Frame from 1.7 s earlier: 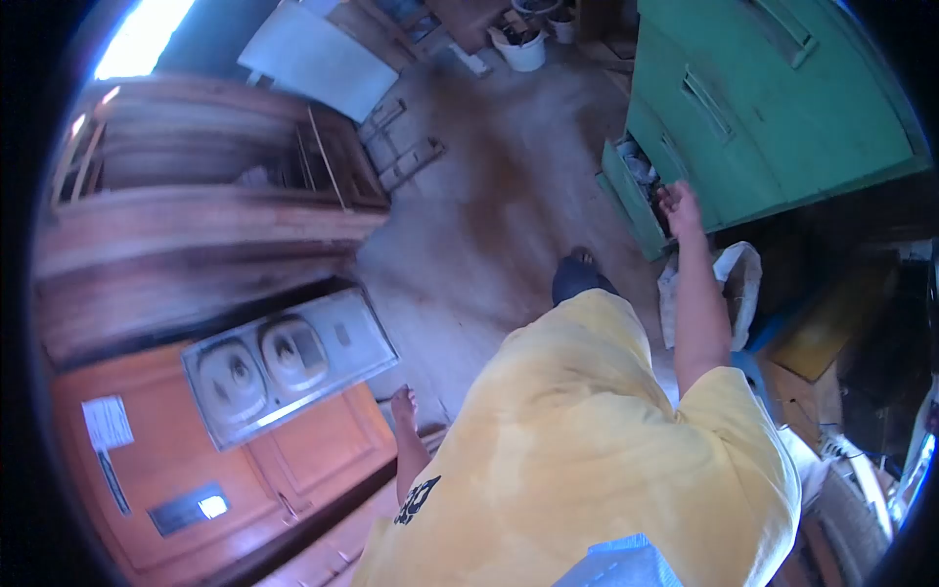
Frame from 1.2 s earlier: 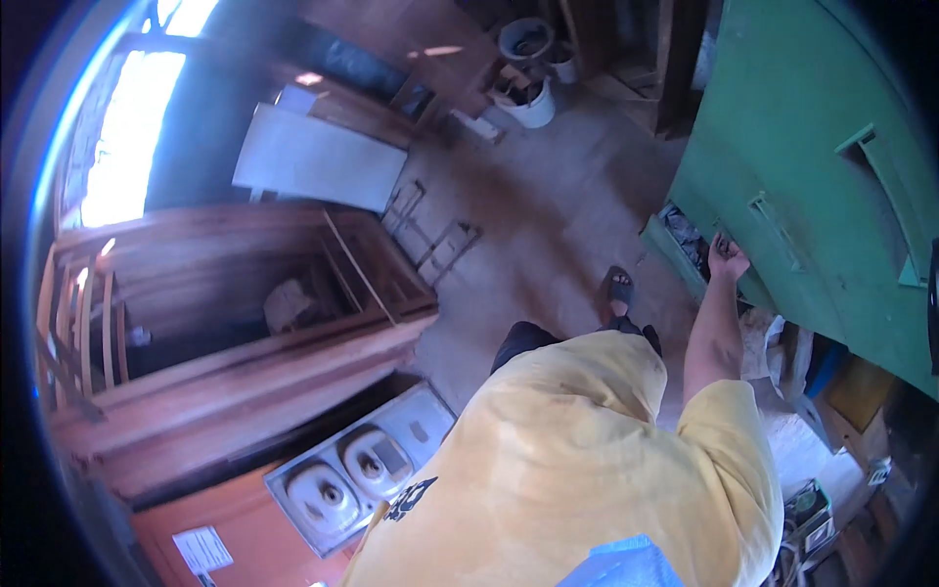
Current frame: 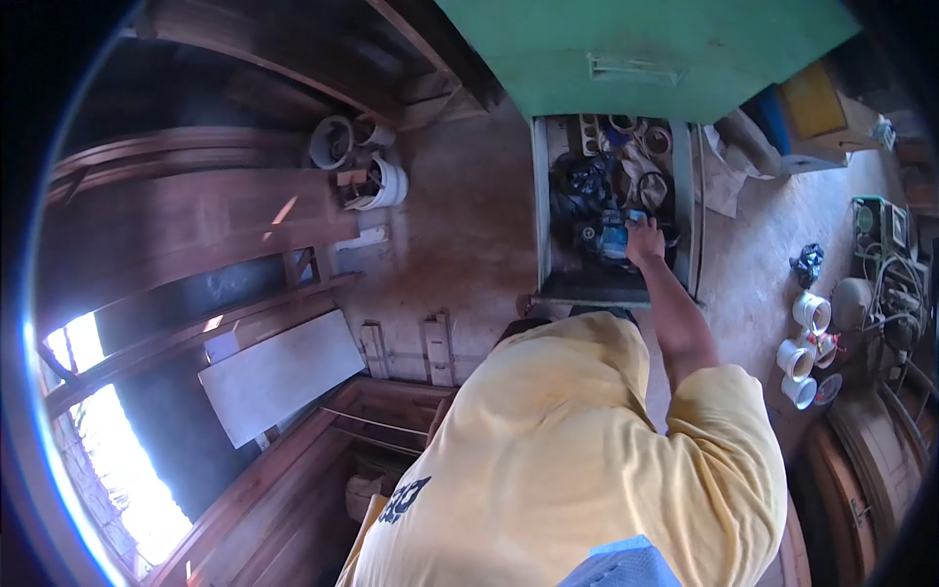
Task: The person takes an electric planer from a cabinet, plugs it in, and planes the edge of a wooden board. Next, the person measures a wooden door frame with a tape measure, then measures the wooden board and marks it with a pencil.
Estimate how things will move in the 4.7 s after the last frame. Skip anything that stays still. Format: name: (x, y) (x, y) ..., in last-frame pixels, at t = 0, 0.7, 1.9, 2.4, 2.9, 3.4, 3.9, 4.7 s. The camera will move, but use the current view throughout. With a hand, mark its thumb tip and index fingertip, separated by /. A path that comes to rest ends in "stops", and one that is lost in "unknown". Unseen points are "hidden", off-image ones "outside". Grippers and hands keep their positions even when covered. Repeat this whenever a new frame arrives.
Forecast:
blue electric planer with cord: (622, 235) (642, 296) (914, 290) hidden hidden hidden hidden hidden
left hand: (459, 376)/(460, 372) (617, 337)/(632, 319) (924, 277)/(919, 277) unknown
right hand: (629, 242)/(630, 226) (634, 356)/(659, 314) (873, 317)/(872, 306) (924, 241)/(920, 221) unknown

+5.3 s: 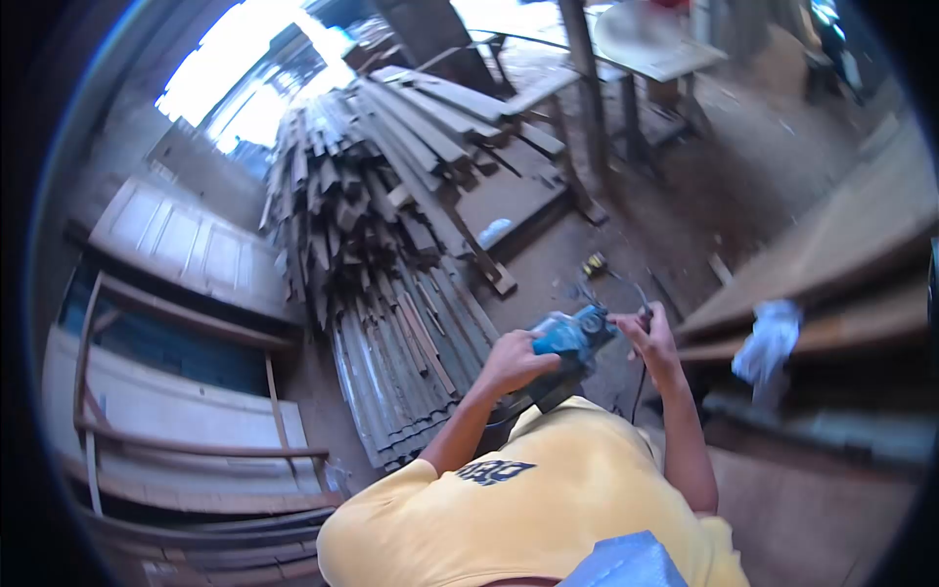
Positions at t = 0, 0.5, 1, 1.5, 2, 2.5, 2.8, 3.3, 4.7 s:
blue electric planer with cord: (566, 352) (655, 160) (712, 77) (749, 43) (808, 45) (835, 61) (824, 47) (766, 27) (701, 41)
left hand: (552, 360)/(543, 358) (653, 163)/(643, 167) (707, 71)/(707, 76) (745, 40)/(744, 42) (800, 41)/(800, 43) (831, 59)/(830, 60) (818, 46)/(818, 48) (770, 31)/(769, 33) (696, 38)/(699, 41)
right hand: (626, 315)/(637, 314) (696, 164)/(709, 166) (741, 141)/(750, 142) (762, 90)/(769, 90) (814, 81)/(816, 83) (841, 78)/(840, 78) (819, 68)/(819, 68) (786, 49)/(789, 50) (689, 36)/(689, 36)

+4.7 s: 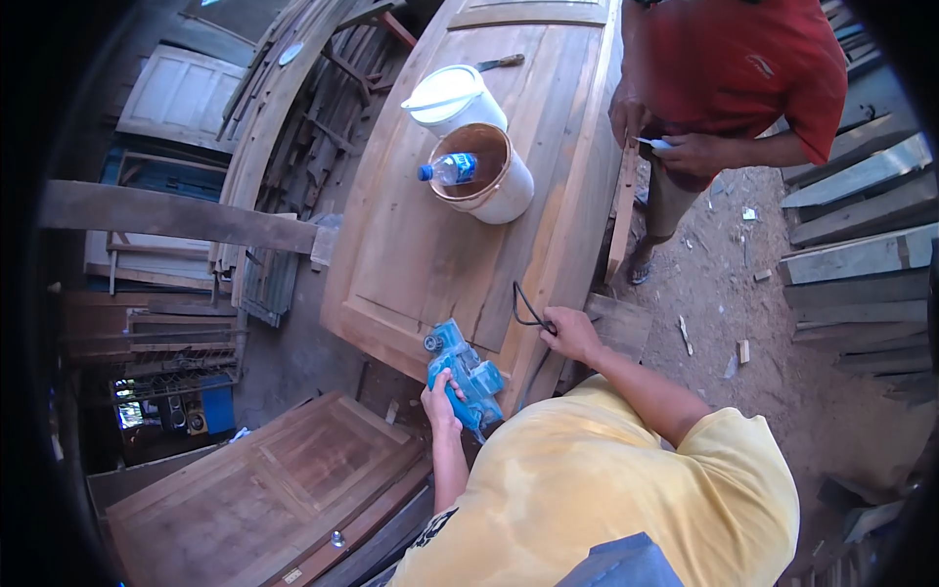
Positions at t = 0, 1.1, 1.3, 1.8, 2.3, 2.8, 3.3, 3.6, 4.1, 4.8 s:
right hand: (541, 328)/(553, 325) (591, 249)/(599, 229) (625, 206)/(632, 188) (624, 203)/(628, 183) (623, 203)/(629, 185) (624, 206)/(630, 188) (599, 233)/(598, 224) (563, 280)/(557, 271) (548, 297)/(549, 292) (553, 316)/(545, 307)

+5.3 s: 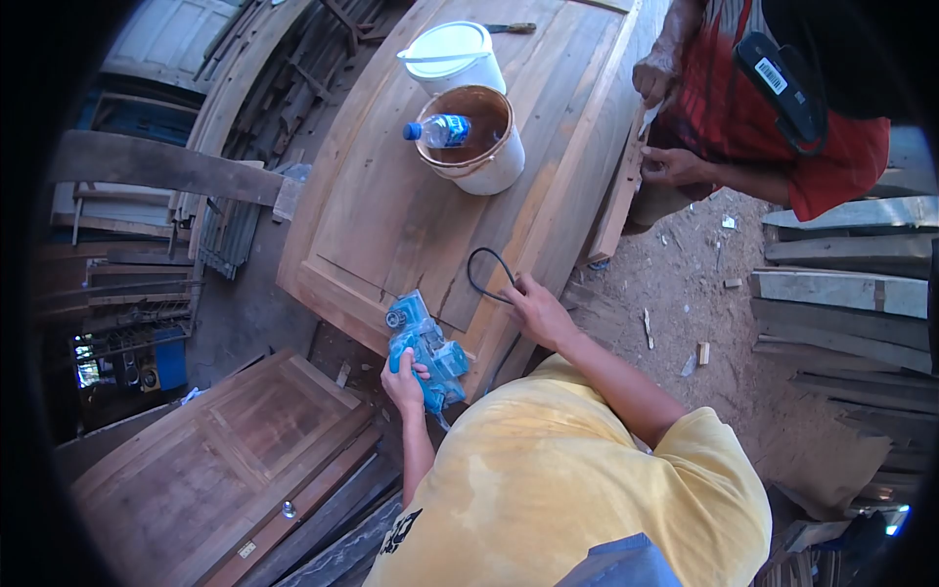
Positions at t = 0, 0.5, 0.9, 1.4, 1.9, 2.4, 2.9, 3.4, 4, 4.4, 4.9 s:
blue electric planer with cord: (425, 352) (427, 355) (429, 367) (474, 482) (495, 493) (519, 512) (590, 566) outside outside outside outside
left hand: (405, 348)/(414, 356) (408, 349)/(417, 358) (399, 352)/(416, 357) (439, 462)/(459, 473) (485, 467)/(482, 482) (515, 498)/(515, 509) (615, 566)/(607, 569) outside outside outside outside
right hand: (513, 312)/(506, 291) (496, 294)/(495, 285) (547, 371)/(550, 364) (630, 584)/(634, 575) outside outside outside outside outside outside outside

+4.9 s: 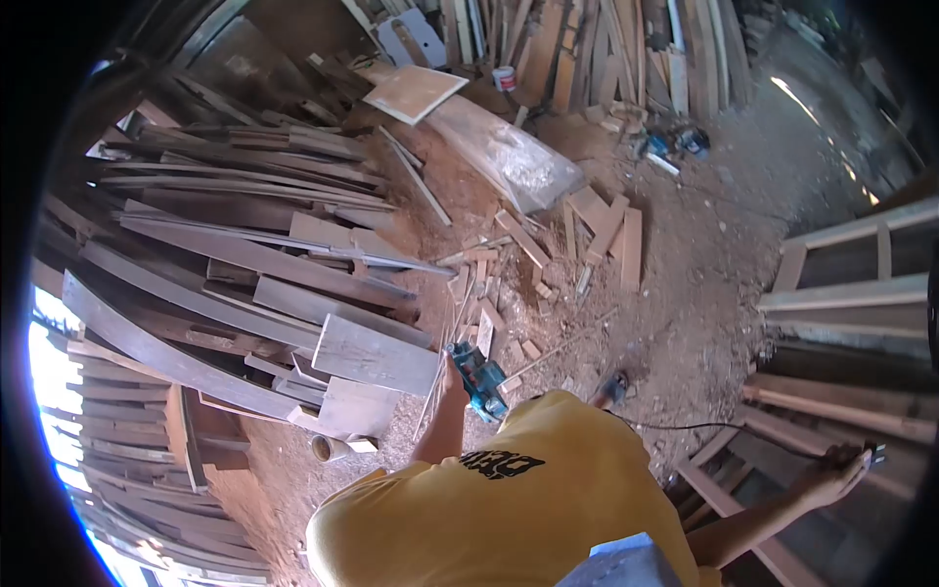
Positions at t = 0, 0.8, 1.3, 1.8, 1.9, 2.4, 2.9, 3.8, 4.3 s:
blue electric planer with cord: (478, 382) (565, 193) (545, 90) (479, 103) (468, 102) (460, 100) stops
left hand: (442, 350)/(464, 363) (543, 171)/(558, 188) (517, 79)/(535, 85) (458, 100)/(468, 103) (450, 100)/(458, 105) (494, 92)/(485, 93) (522, 119)/(515, 115) (504, 104)/(512, 106) (507, 103)/(516, 109)
right hand: (856, 447)/(863, 439) (851, 88)/(852, 94) outside (588, 16)/(590, 18) (571, 27)/(575, 28) (531, 95)/(535, 96) (537, 115)/(532, 113) (514, 93)/(513, 92) (514, 100)/(515, 100)

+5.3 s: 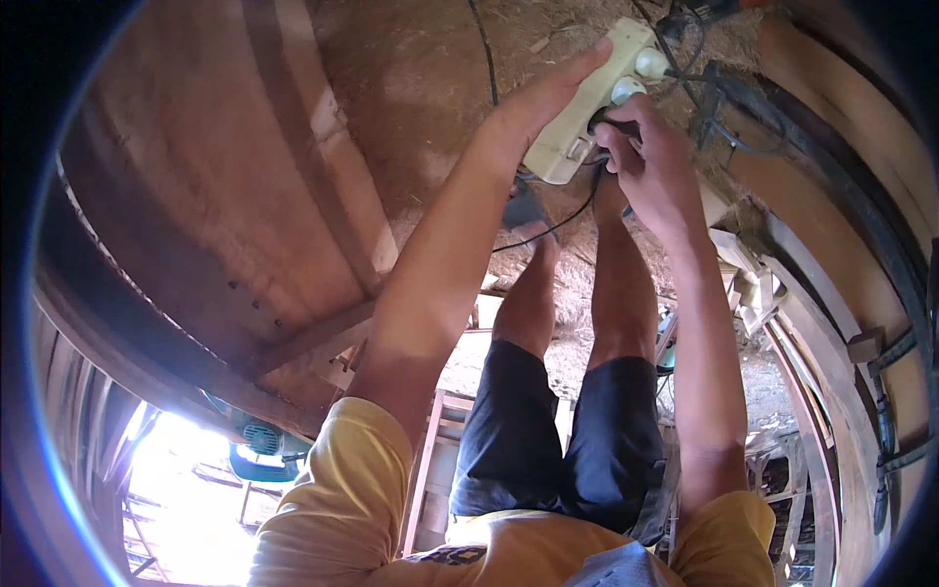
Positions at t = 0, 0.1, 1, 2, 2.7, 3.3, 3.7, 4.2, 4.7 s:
blue electric planer with cord: (264, 448) (264, 448) (265, 402) hidden hidden hidden hidden hidden hidden
white power strip: (591, 101) (599, 100) (594, 50) stops
left hand: (606, 45)/(626, 83) (615, 43)/(632, 80) (232, 425)/(224, 420) unknown
right hand: (602, 134)/(615, 122) (614, 143)/(621, 124) (334, 534)/(312, 512) unknown

